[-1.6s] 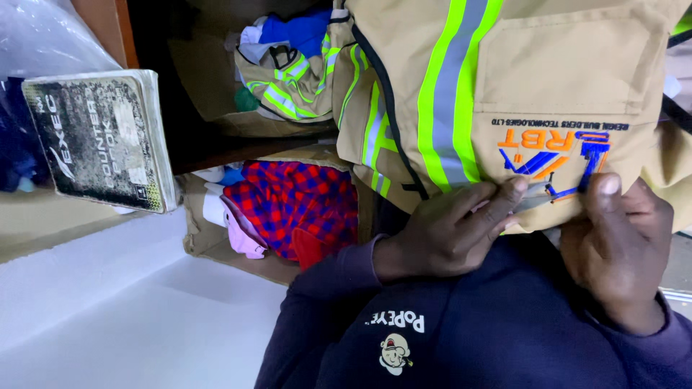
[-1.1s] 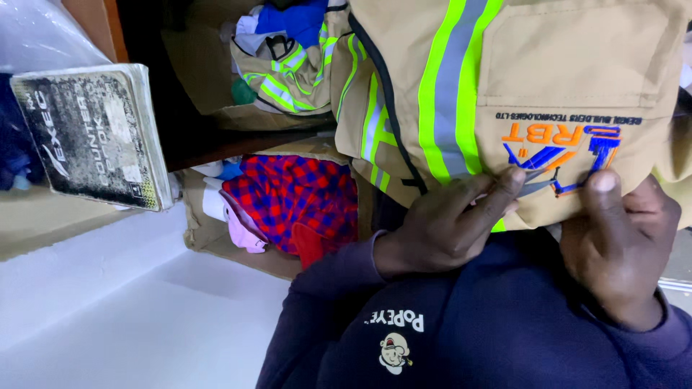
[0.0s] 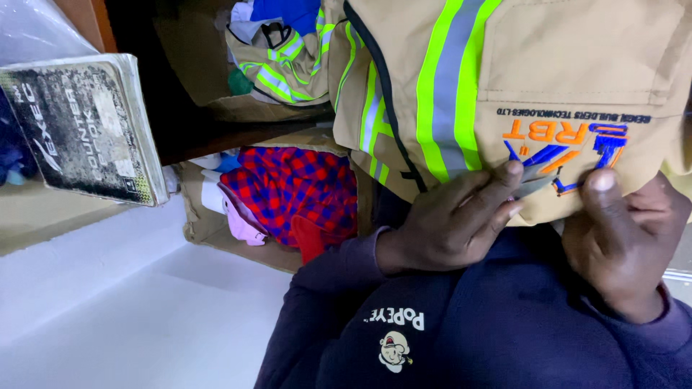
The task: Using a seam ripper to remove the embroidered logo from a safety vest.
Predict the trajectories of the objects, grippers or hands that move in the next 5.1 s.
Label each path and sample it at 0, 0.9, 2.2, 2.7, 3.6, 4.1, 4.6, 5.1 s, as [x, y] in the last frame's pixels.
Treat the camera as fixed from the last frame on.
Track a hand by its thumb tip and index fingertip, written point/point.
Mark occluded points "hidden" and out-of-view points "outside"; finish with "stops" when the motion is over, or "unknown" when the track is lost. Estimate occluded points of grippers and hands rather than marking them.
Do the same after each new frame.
tan safety vest with embroidered logo: [523, 52] [519, 56] [525, 57] [521, 58] [521, 59] [522, 62] [517, 70] [521, 73]
pink-handled thread snips: [519, 187] [515, 181] [514, 188] [508, 183] [512, 187] [503, 185] [503, 173] [497, 174]
left hand: [513, 203]/[513, 168] [504, 203]/[517, 166] [504, 204]/[506, 182] [503, 202]/[502, 172] [500, 203]/[505, 180] [494, 197]/[495, 176] [498, 190]/[498, 167] [490, 197]/[490, 161]
right hand: [601, 173]/[589, 127] [598, 177]/[591, 131] [624, 178]/[619, 116] [617, 177]/[601, 123] [618, 175]/[608, 117] [586, 179]/[594, 122] [555, 182]/[572, 110] [564, 185]/[575, 124]

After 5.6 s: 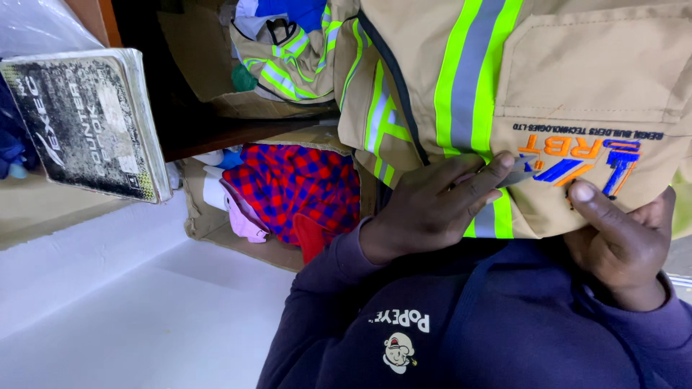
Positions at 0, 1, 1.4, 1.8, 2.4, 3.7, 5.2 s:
tan safety vest with embroidered logo: [538, 69] [540, 55] [545, 55] [546, 60] [537, 69] [532, 75] [527, 78]
pink-handled thread snips: [510, 172] [508, 159] [514, 159] [510, 134] [524, 142] [529, 137] [539, 130]
left hand: [493, 191]/[506, 162] [494, 175]/[510, 148] [496, 178]/[515, 146] [481, 144]/[518, 123] [501, 147]/[536, 130] [509, 134]/[542, 120] [522, 132]/[557, 120]
right hand: [577, 186]/[593, 125] [576, 175]/[567, 131] [580, 174]/[585, 117] [578, 177]/[580, 121] [571, 183]/[588, 112] [560, 188]/[569, 142] [555, 192]/[560, 146]

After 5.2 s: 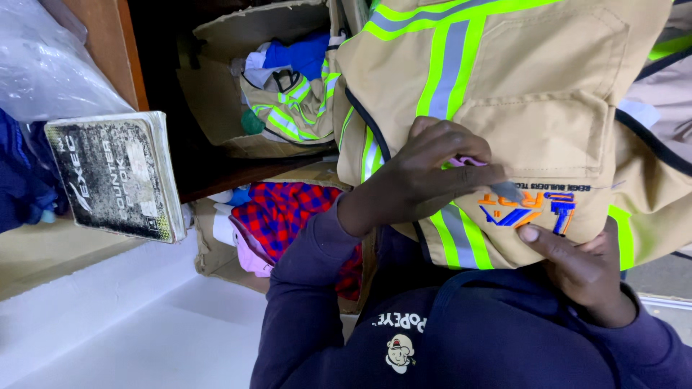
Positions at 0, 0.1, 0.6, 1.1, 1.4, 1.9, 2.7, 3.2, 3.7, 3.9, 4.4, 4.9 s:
pink-handled thread snips: [495, 182] [501, 184] [510, 202] [508, 193] [504, 195] [509, 184] [516, 186] [521, 185] [521, 187] stops
left hand: [482, 183]/[507, 174] [488, 189]/[512, 173] [493, 206]/[511, 188] [493, 198]/[508, 183] [494, 201]/[501, 176] [496, 196]/[512, 170] [502, 187]/[523, 175] [504, 188]/[524, 173] [489, 191]/[527, 177] [506, 202]/[523, 175] [508, 202]/[532, 180] [500, 193]/[527, 181]
right hand: [522, 231]/[524, 190] [521, 232]/[522, 198] [565, 224]/[578, 225] [584, 213]/[544, 241] [581, 221]/[527, 209] [583, 224]/[539, 223] [585, 211]/[537, 199] [573, 223]/[532, 230] [569, 232]/[535, 227] [573, 229]/[530, 202] [572, 231]/[538, 213] [572, 227]/[535, 191]

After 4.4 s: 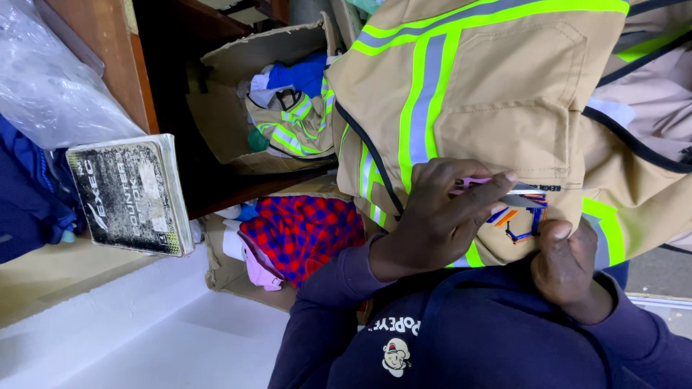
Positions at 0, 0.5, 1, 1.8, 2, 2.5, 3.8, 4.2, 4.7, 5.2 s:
pink-handled thread snips: [507, 192] [506, 190] [508, 188] [499, 191] [498, 191] [500, 185] [497, 191] [496, 190] stops
left hand: [494, 201]/[511, 178] [486, 193]/[508, 179] [489, 192]/[512, 177] [485, 198]/[500, 179] [485, 199]/[502, 180] [488, 188]/[505, 175] [486, 198]/[500, 178] [484, 200]/[500, 177] [481, 190]/[502, 179] [473, 186]/[497, 181]
right hand: [561, 227]/[530, 212] [559, 223]/[525, 190] [550, 228]/[521, 199] [565, 225]/[550, 231] [567, 228]/[557, 241] [570, 213]/[542, 227] [561, 225]/[527, 221] [560, 226]/[534, 231] [568, 220]/[521, 199] [560, 223]/[519, 211]

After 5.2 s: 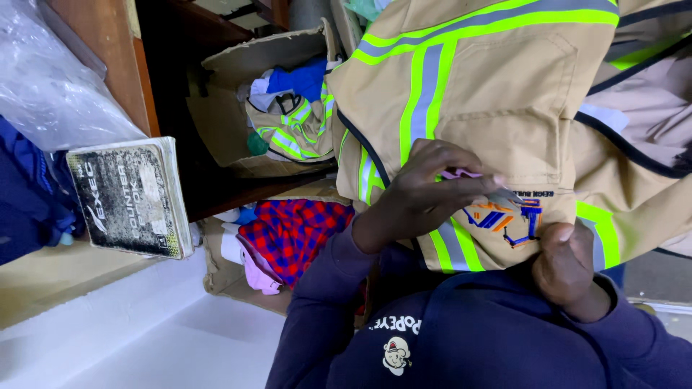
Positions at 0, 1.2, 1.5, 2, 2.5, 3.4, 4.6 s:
tan safety vest with embroidered logo: [468, 143] [472, 137] [474, 135] [475, 134] [472, 136] [475, 134] [478, 127]
pink-handled thread snips: [493, 191] [496, 199] [498, 196] [499, 201] [504, 194] [498, 198] [507, 208]
left hand: [475, 186]/[499, 182] [485, 205]/[498, 186] [487, 204]/[500, 184] [492, 207]/[501, 189] [498, 201]/[501, 181] [492, 205]/[498, 183] [496, 219]/[505, 195]
right hand: [561, 223]/[520, 212] [559, 235]/[570, 210] [559, 235]/[570, 208] [563, 225]/[561, 201] [550, 235]/[542, 212] [604, 203]/[526, 163] [577, 186]/[535, 167]

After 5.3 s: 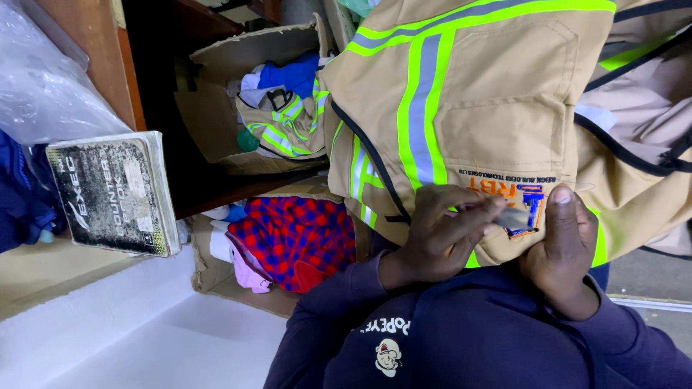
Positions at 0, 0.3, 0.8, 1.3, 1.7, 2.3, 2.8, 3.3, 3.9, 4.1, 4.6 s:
pink-handled thread snips: [498, 215] [500, 218] [487, 203] [494, 202] [489, 220] [491, 225] [495, 222] [504, 233] [495, 242] [501, 239] [501, 238]
left hand: [491, 223]/[499, 203] [495, 220]/[503, 211] [482, 212]/[484, 188] [490, 207]/[493, 193] [484, 226]/[493, 208] [480, 226]/[498, 219] [486, 224]/[500, 215] [501, 244]/[502, 223] [494, 257]/[488, 234] [499, 251]/[495, 233] [500, 249]/[497, 230]
right hand: [565, 191]/[521, 180] [565, 189]/[524, 165] [560, 195]/[531, 170] [558, 191]/[525, 166] [572, 183]/[537, 198] [575, 175]/[523, 167] [570, 176]/[518, 164] [580, 184]/[534, 159] [580, 177]/[539, 218] [581, 181]/[528, 165] [579, 183]/[530, 164]

